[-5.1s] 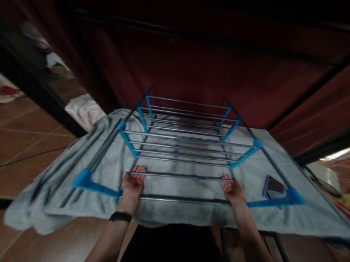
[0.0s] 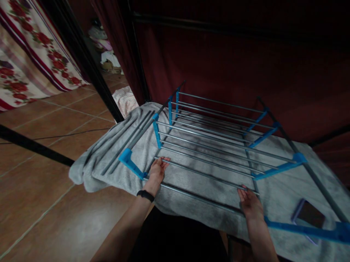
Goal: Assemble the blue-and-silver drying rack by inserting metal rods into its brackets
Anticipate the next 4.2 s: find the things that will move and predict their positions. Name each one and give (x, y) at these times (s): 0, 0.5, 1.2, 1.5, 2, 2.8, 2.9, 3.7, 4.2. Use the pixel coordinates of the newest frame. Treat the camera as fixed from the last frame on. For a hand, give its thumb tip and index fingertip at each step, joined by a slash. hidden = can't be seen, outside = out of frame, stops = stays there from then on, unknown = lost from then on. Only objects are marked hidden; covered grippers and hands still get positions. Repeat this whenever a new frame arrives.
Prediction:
silver metal rod: (203, 175) (204, 174) (199, 172) (200, 172) (205, 174) (204, 176) (205, 176) (203, 175) (197, 165)
left hand: (161, 158)/(163, 159) (162, 158)/(163, 158) (162, 159)/(163, 158) (162, 159)/(163, 158) (158, 157)/(162, 158) (164, 158)/(163, 160) (165, 158)/(163, 160) (187, 168)/(183, 166) (204, 169)/(200, 166)
right hand: (247, 191)/(249, 192) (247, 189)/(249, 191) (247, 187)/(251, 191) (247, 187)/(251, 190) (252, 191)/(251, 191) (248, 189)/(250, 190) (249, 189)/(251, 190) (244, 192)/(247, 189) (237, 189)/(241, 188)

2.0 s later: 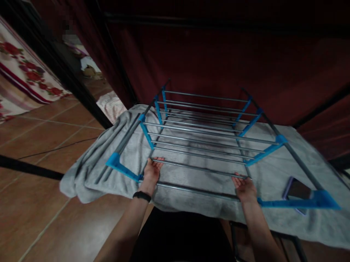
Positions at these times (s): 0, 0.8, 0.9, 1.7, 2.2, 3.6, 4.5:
silver metal rod: (200, 168) (199, 170) (199, 170) (198, 169) (189, 161) (190, 187) (238, 131)
left hand: (152, 158)/(156, 159) (157, 159)/(157, 160) (158, 159)/(157, 160) (180, 164)/(176, 163) (194, 163)/(191, 161) (189, 189)/(185, 185) (211, 208)/(203, 182)
right hand: (245, 178)/(244, 178) (242, 176)/(243, 177) (243, 176)/(244, 176) (238, 179)/(240, 176) (231, 177)/(234, 175) (253, 196)/(255, 200) (226, 212)/(218, 219)

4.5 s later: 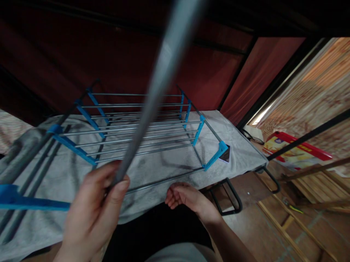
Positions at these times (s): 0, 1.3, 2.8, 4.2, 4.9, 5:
silver metal rod: (147, 118) (146, 188) (156, 184) (149, 189) (142, 188) (142, 187)
left hand: (136, 184)/(129, 168) (165, 183)/(170, 178) (141, 197)/(146, 191) (58, 217)/(66, 209) (50, 218)/(67, 208) (51, 217)/(67, 207)
right hand: (172, 186)/(169, 196) (193, 170)/(193, 170) (183, 176)/(183, 175) (138, 203)/(136, 204) (96, 205)/(82, 203) (97, 204)/(82, 202)

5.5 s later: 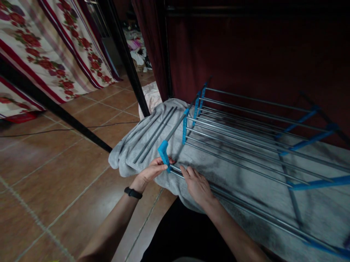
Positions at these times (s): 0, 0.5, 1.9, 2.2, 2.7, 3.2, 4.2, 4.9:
silver metal rod: (226, 196) (227, 196) (224, 200) (227, 198) (229, 202) (230, 202) (236, 205) (236, 205)
silver metal rod: (158, 134) (158, 134) (158, 134) (158, 134) (158, 134) (158, 134) (153, 122) (240, 220)
left hand: (167, 168)/(170, 164) (172, 171)/(171, 165) (172, 171)/(168, 168) (172, 169)/(166, 173) (170, 168)/(166, 173) (168, 171)/(168, 171) (140, 161)/(139, 163) (167, 201)/(165, 197)
right hand: (189, 178)/(180, 167) (189, 179)/(180, 169) (184, 177)/(181, 171) (183, 176)/(181, 174) (182, 175)/(180, 176) (181, 175)/(180, 171) (213, 215)/(202, 206) (283, 246)/(277, 233)

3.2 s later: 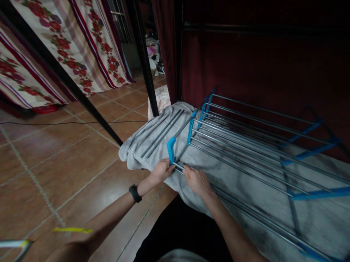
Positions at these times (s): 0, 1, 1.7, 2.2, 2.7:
silver metal rod: (165, 133) (163, 122) (241, 223) (245, 236) (243, 223)
left hand: (173, 167)/(172, 168) (148, 155)/(147, 157) (170, 193)/(168, 190) (188, 189)/(191, 190) (187, 188)/(193, 186)
right hand: (185, 172)/(183, 168) (211, 211)/(202, 201) (276, 243)/(272, 232) unknown

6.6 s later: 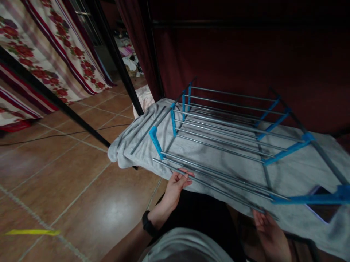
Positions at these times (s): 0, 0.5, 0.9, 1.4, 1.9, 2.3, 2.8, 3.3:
silver metal rod: (209, 186) (197, 157) (230, 185) (204, 178) (205, 176) (204, 178) (208, 181) (212, 184)
left hand: (189, 175)/(187, 173) (213, 186)/(214, 170) (205, 184)/(216, 182) (193, 178)/(197, 175) (175, 171)/(175, 168) (163, 167)/(164, 165) (164, 166)/(161, 162) (159, 163)/(159, 162)

